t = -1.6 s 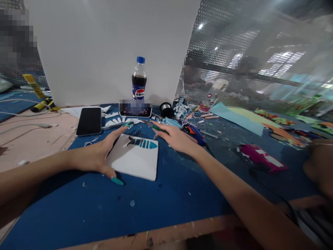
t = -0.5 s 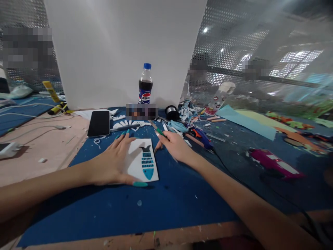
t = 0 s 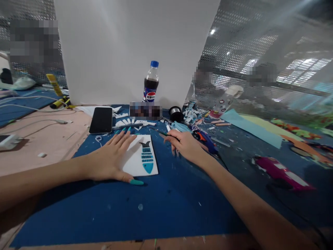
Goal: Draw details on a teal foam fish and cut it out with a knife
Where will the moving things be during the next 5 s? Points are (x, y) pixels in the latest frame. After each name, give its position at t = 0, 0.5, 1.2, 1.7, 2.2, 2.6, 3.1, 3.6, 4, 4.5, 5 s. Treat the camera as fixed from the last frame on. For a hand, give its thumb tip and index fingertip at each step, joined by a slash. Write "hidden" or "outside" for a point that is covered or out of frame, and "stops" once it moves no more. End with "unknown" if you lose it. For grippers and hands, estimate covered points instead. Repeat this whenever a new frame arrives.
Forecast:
left hand: (134, 180)/(138, 136) (128, 178)/(135, 136) (130, 175)/(135, 134) (130, 175)/(136, 135) (126, 175)/(135, 135) (126, 175)/(135, 135) unknown
right hand: (166, 137)/(165, 142) (170, 142)/(153, 136) (170, 145)/(150, 144) stops

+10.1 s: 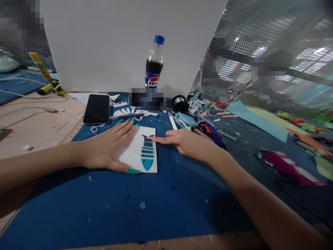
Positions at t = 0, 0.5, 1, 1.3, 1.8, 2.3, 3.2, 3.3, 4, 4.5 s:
right hand: (174, 140)/(149, 139) (175, 140)/(149, 139) (174, 141)/(148, 139) (174, 141)/(149, 140) (174, 141)/(148, 140) (174, 142)/(148, 138) (175, 142)/(151, 139) (175, 142)/(151, 139) (179, 143)/(153, 139) (183, 142)/(157, 141)

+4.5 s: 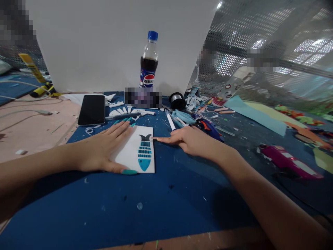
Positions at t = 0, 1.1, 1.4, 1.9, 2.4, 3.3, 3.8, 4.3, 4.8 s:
right hand: (180, 140)/(155, 140) (181, 136)/(158, 134) (173, 135)/(153, 132) (169, 139)/(147, 138) stops

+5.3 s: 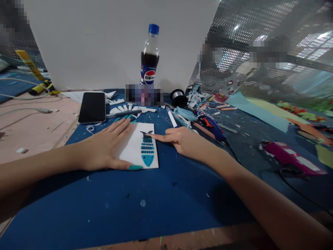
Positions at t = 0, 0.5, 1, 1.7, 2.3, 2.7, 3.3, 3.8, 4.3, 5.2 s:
right hand: (173, 138)/(149, 135) (173, 137)/(149, 136) (172, 137)/(147, 135) (172, 138)/(148, 135) (173, 138)/(148, 135) (175, 137)/(151, 136) (180, 136)/(156, 136) (184, 135)/(159, 135) (184, 133)/(160, 132) (178, 134)/(155, 130)

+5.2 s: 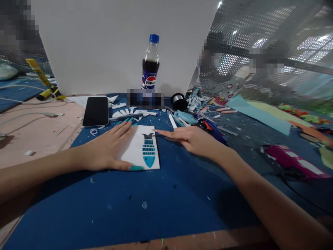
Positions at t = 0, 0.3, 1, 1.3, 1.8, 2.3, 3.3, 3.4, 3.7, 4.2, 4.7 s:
left hand: (130, 166)/(135, 126) (134, 167)/(135, 126) (135, 166)/(134, 126) (134, 166)/(135, 126) (137, 168)/(135, 127) (137, 167)/(137, 127) (129, 166)/(135, 126) stops
right hand: (178, 137)/(156, 133) (175, 141)/(151, 138) (174, 142)/(149, 139) (178, 141)/(150, 140) (178, 141)/(149, 139) (177, 143)/(148, 141) (176, 143)/(149, 142) (176, 143)/(150, 142) (179, 142)/(152, 141) (184, 141)/(158, 144) (188, 137)/(163, 136)

